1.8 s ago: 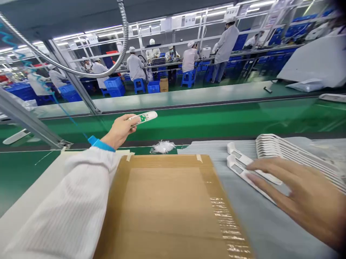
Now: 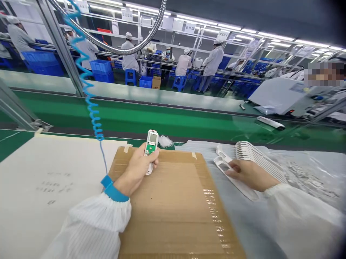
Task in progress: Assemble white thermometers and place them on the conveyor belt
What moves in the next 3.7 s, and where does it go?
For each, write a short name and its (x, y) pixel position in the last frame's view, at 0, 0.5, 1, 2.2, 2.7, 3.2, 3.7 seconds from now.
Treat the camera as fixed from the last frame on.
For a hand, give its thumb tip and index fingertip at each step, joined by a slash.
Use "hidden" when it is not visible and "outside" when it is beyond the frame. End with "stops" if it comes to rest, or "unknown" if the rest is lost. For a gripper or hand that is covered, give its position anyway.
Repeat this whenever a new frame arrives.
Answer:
white thermometer body with circuit board: (151, 150) (153, 146) (150, 143) (191, 152) (178, 149) (173, 147) (184, 145)
white thermometer front cover: hidden (168, 148) (165, 151) (186, 163) (171, 158) (165, 155) (180, 152)
left hand: (163, 149)/(159, 150) (165, 148)/(159, 151) (145, 137)/(153, 147) (180, 172)/(178, 159) (166, 162)/(163, 152) (177, 158)/(174, 148) (168, 158)/(170, 151)

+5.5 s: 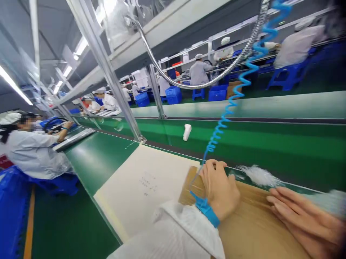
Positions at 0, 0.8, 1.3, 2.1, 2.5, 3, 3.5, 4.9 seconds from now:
left hand: (234, 176)/(227, 165) (227, 172)/(222, 166) (229, 173)/(223, 167) (229, 173)/(224, 168) (229, 174)/(225, 168) (230, 174)/(225, 168) (230, 174)/(225, 168) (231, 178)/(229, 171)
right hand: (278, 204)/(282, 188) outside unknown

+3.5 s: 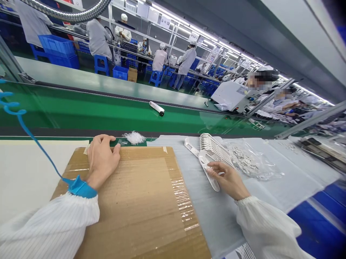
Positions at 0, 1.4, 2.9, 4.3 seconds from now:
white thermometer body with circuit board: (157, 108) (157, 108) (136, 143) (119, 134)
left hand: (117, 144)/(115, 140) (118, 147)/(118, 142) (128, 147)/(132, 149) (129, 145)/(125, 138)
right hand: (208, 168)/(208, 166) (184, 145)/(185, 145) (146, 137)/(146, 136) unknown

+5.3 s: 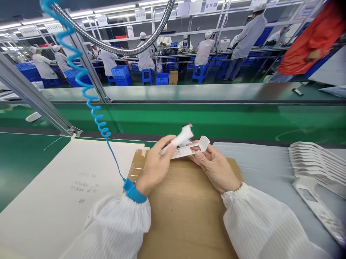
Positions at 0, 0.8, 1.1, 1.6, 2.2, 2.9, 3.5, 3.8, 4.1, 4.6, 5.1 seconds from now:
white thermometer front cover: (188, 150) (208, 158) (178, 159) (207, 159) (152, 126) (109, 115) stops
white thermometer body with circuit board: (179, 139) (207, 154) (178, 156) (207, 154) (152, 128) (109, 115) stops
left hand: (174, 145)/(176, 139) (198, 167)/(193, 155) (198, 160)/(195, 148) (194, 162)/(193, 154) (147, 127)/(146, 126) (188, 149)/(192, 139) (177, 147)/(181, 147) (170, 148)/(173, 141) (165, 150)/(166, 144) stops
right hand: (197, 150)/(191, 143) (213, 138)/(206, 146) (191, 149)/(188, 151) (218, 137)/(212, 146) (199, 144)/(191, 144) (202, 143)/(203, 144) (203, 141)/(204, 144) (205, 142)/(207, 143) (197, 154)/(202, 144) stops

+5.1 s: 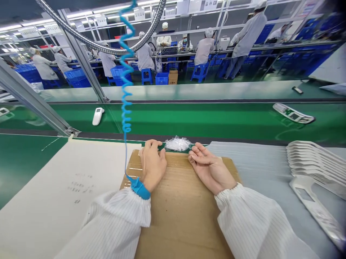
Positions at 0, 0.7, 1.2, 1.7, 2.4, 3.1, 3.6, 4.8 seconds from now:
white thermometer body with circuit board: (293, 113) (293, 113) (293, 113) (293, 113) (293, 113) (293, 113) (293, 113) (205, 115)
right hand: (190, 156)/(197, 145) (190, 157)/(196, 145) (190, 156)/(195, 145) (190, 157)/(195, 146) (190, 157)/(195, 145) (190, 159)/(194, 145) (190, 159)/(195, 146) (208, 119)/(210, 116)

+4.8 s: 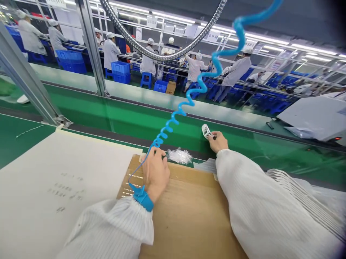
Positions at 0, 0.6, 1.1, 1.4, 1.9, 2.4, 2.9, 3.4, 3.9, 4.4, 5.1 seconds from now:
white thermometer front cover: (312, 247) (312, 247) (312, 247) (312, 247) (311, 246) (310, 244) (203, 166) (204, 169) (215, 177) (205, 176) (209, 183)
white thermometer body with circuit board: (208, 132) (209, 178) (196, 173) (167, 147) (166, 149) (176, 151) (188, 157) (197, 158) (220, 174) (210, 172) (210, 179)
left hand: (163, 159)/(166, 157) (200, 181)/(199, 180) (187, 177)/(191, 175) (161, 151)/(160, 149) (160, 150)/(158, 150) (169, 151)/(164, 150) (191, 163)/(178, 154) (184, 161)/(183, 153) (198, 179)/(199, 168) (199, 176)/(192, 160) (207, 187)/(200, 165)
right hand: (209, 136)/(211, 134) (222, 162)/(206, 159) (202, 166)/(202, 168) (189, 157)/(189, 163) (243, 187)/(244, 186) (277, 214)/(306, 233) (197, 161)/(201, 151) (205, 168)/(198, 157) (225, 160)/(204, 161) (213, 160)/(202, 162) (215, 159)/(208, 167)

